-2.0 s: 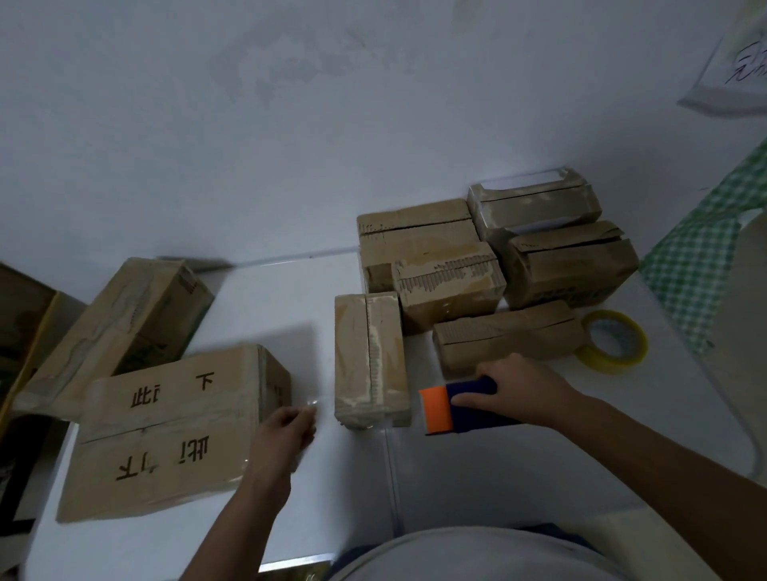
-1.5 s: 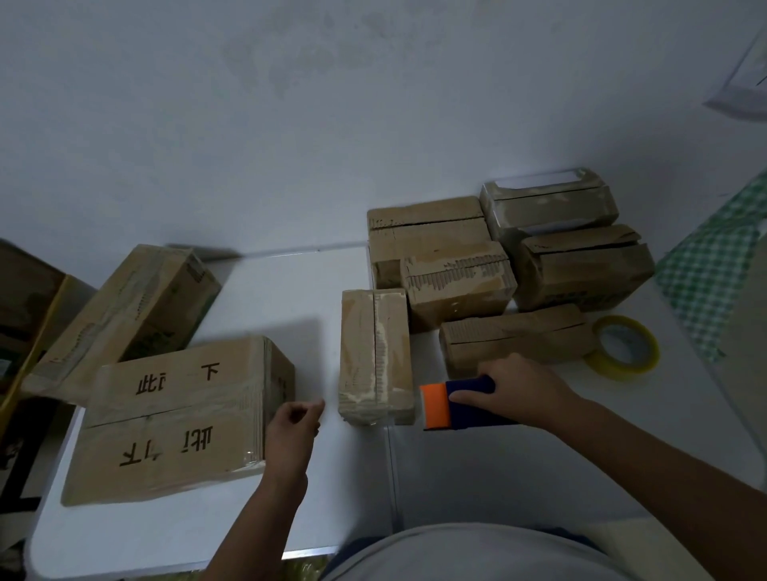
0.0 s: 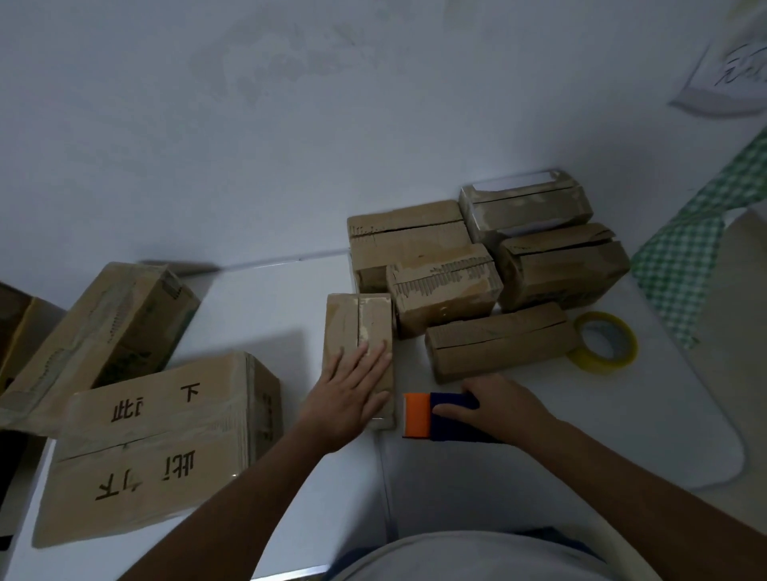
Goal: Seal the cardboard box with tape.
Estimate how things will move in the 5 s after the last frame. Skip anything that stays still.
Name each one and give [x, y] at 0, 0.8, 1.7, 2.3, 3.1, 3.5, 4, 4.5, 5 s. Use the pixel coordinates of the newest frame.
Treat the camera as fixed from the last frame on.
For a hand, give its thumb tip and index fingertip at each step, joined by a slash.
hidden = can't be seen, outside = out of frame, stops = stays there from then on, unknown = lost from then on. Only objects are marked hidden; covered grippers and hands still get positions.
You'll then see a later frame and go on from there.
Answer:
orange and blue tape dispenser: [446, 417] [481, 420] [506, 396] stops
small taped cardboard box: [358, 357] [364, 355] [357, 356] [352, 361] [353, 356] [354, 356] [351, 354] [357, 359] [372, 368]
left hand: [383, 392]/[383, 353] [392, 401]/[402, 392] [392, 398]/[398, 390] [376, 395]/[386, 367] [387, 429]/[386, 371] [380, 424]/[385, 371] [376, 423]/[385, 370] [380, 426]/[392, 375] [397, 440]/[411, 384]
right hand: [434, 407]/[468, 409] [467, 402]/[496, 412] [472, 407]/[478, 399] [427, 398]/[424, 409] [431, 393]/[427, 401] [417, 384]/[413, 391] [393, 376]/[393, 376] [388, 411]/[394, 375] [402, 417]/[407, 382]

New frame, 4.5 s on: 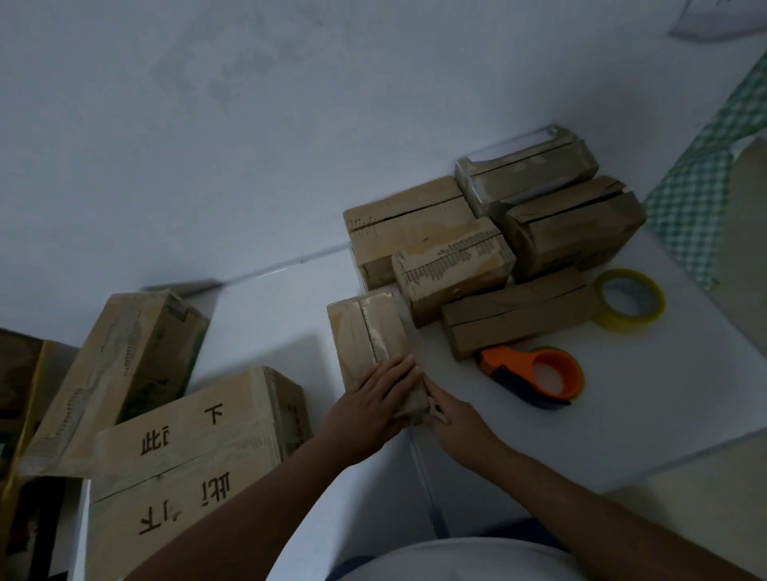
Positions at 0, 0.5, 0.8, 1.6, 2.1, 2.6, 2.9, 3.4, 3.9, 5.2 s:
orange and blue tape dispenser: [532, 375] [532, 375] [532, 375] [532, 375] [532, 375] [532, 375] [532, 375] [532, 375] [532, 375] [546, 387]
small taped cardboard box: [378, 357] [395, 362] [391, 367] [394, 362] [395, 359] [395, 361] [387, 362] [382, 372] [369, 380] [382, 354]
left hand: [411, 421]/[415, 367] [430, 432]/[436, 373] [338, 372]/[344, 361] [353, 435]/[359, 436] [367, 420]/[367, 414] [365, 416]/[380, 418] [355, 399]/[360, 394] [415, 390]/[374, 335] [390, 423]/[388, 371] [427, 404]/[413, 349]
right hand: [416, 404]/[417, 367] [432, 408]/[432, 372] [415, 398]/[414, 356] [383, 430]/[381, 375] [385, 428]/[380, 374] [385, 428]/[381, 375] [370, 426]/[366, 376] [428, 339]/[426, 327] [408, 329]/[410, 320] [547, 407]/[553, 396]

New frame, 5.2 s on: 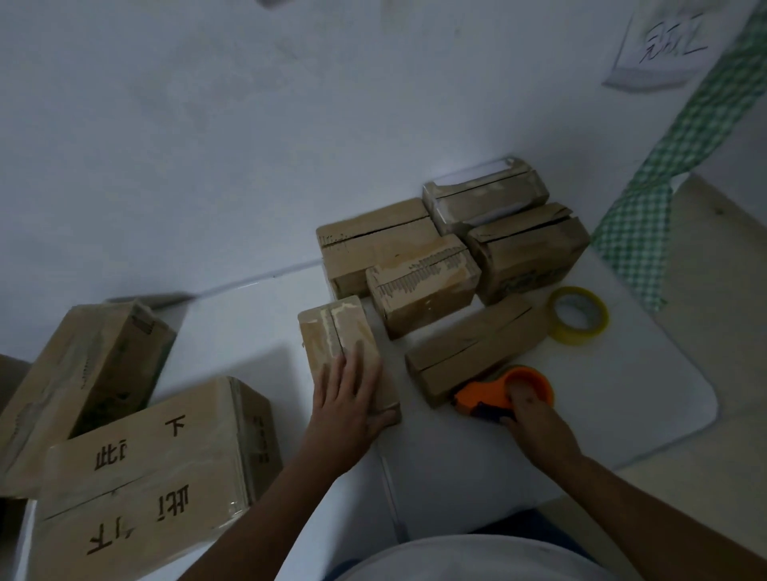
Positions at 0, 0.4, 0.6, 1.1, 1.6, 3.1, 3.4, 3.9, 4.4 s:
orange and blue tape dispenser: [503, 395] [501, 396] [521, 417] [482, 383] [439, 393] [447, 385] [442, 388] [427, 397] [426, 399]
left hand: [390, 412]/[377, 359] [442, 412]/[453, 371] [431, 415]/[452, 372] [423, 350]/[438, 360] [392, 374]/[403, 379] [300, 432]/[305, 441] [322, 416]/[308, 434] [313, 403]/[301, 417] [274, 398]/[271, 374]
right hand: [505, 414]/[510, 404] [500, 409]/[504, 396] [534, 430]/[523, 410] [503, 377]/[491, 363] [437, 368]/[438, 373] [421, 375]/[462, 365] [413, 379]/[456, 371] [401, 384]/[443, 384] [403, 384]/[442, 382]

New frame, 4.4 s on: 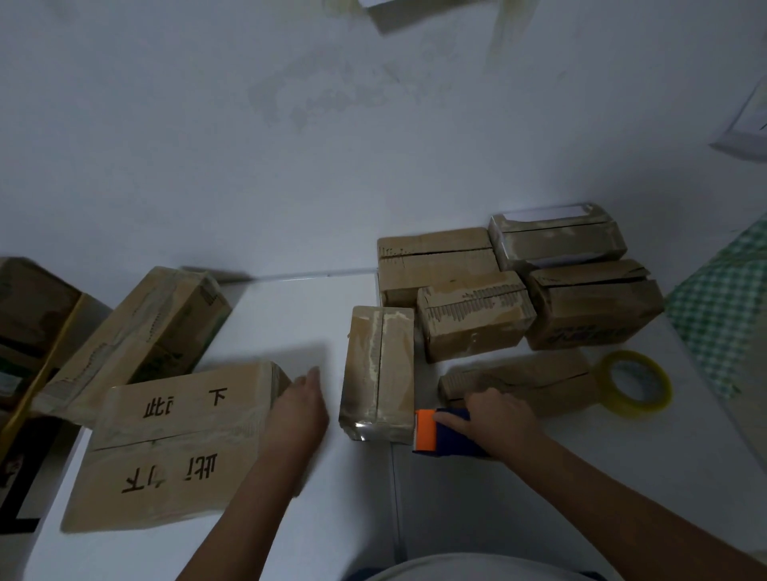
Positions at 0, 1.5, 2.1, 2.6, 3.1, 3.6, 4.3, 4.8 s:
orange and blue tape dispenser: [457, 434] [503, 448] [543, 481] [519, 455] [526, 454] stops
left hand: [309, 393]/[311, 369] [415, 416]/[420, 413] [413, 415]/[416, 409] [414, 419]/[418, 415] [408, 412]/[422, 398] [397, 408]/[417, 392] [406, 428]/[418, 392] [409, 442]/[416, 397]
right hand: [435, 412]/[476, 420] [486, 432]/[525, 443] [522, 459]/[559, 470] [522, 475]/[524, 441] [444, 424]/[434, 432] [439, 467]/[436, 438] [449, 452]/[452, 439] [450, 445]/[444, 436]

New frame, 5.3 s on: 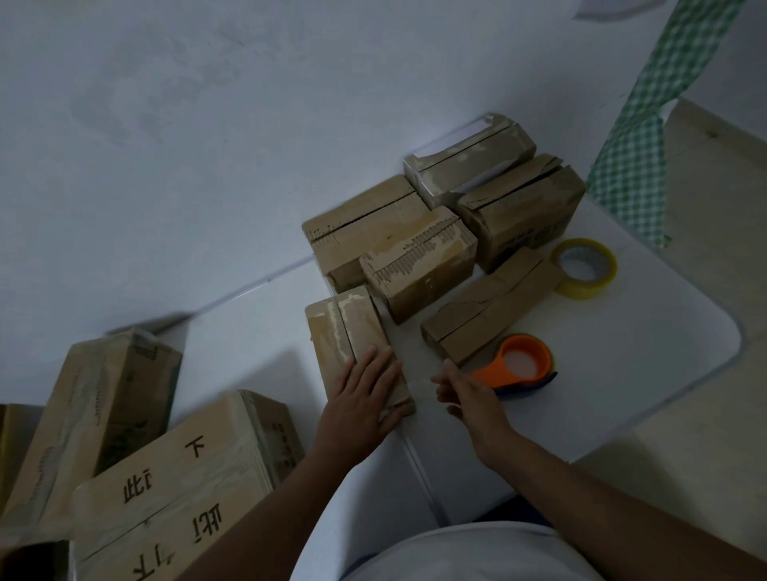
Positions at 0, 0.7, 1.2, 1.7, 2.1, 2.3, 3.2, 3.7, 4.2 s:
small taped cardboard box: [357, 352] [357, 356] [356, 354] [359, 355] [372, 364] stops
left hand: [406, 405]/[394, 361] [399, 416]/[386, 356] [397, 408]/[384, 355] [401, 414]/[392, 359] [407, 437]/[405, 370] [396, 393]/[394, 348] [328, 447]/[332, 449] [346, 425]/[347, 422] [333, 419]/[348, 409]
right hand: [444, 367]/[430, 380] [412, 374]/[408, 375] [401, 373]/[398, 361] [405, 408]/[395, 373] [411, 423]/[405, 371] [407, 424]/[406, 371] [366, 433]/[355, 387] [372, 432]/[353, 385] [375, 435]/[354, 386]

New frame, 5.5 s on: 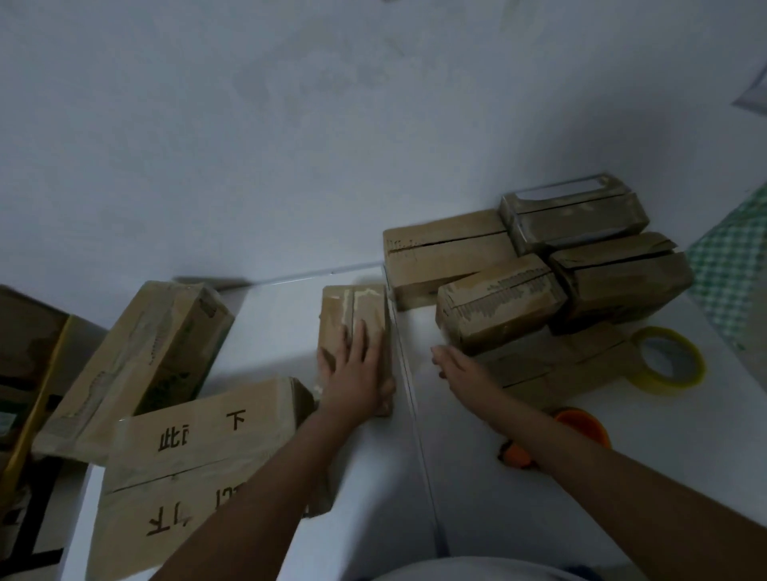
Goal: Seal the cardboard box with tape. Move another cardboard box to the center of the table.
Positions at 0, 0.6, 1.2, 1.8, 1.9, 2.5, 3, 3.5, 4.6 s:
orange and blue tape dispenser: [556, 440] [556, 440] [556, 440] [557, 447] [556, 445] [561, 435] [489, 403] [473, 413] [494, 422]
small taped cardboard box: [355, 349] [295, 297] stops
small cardboard box with printed text: [501, 302] [502, 296] [427, 318] [389, 378] [393, 382] [430, 422] [439, 437] stops
left hand: [395, 373]/[375, 324] [375, 314]/[374, 286] [397, 311]/[384, 287] [414, 410]/[408, 347] [419, 416]/[416, 355] [456, 462]/[458, 396] [438, 397]/[447, 395] [421, 378]/[431, 382] [341, 375]/[346, 378]
right hand: [435, 348]/[425, 364] [471, 310]/[463, 305] [470, 320]/[478, 309] [551, 444]/[550, 429] [556, 463]/[559, 436] [583, 466]/[578, 436] [493, 390]/[503, 410] [472, 395]/[486, 403] [466, 405]/[516, 412]

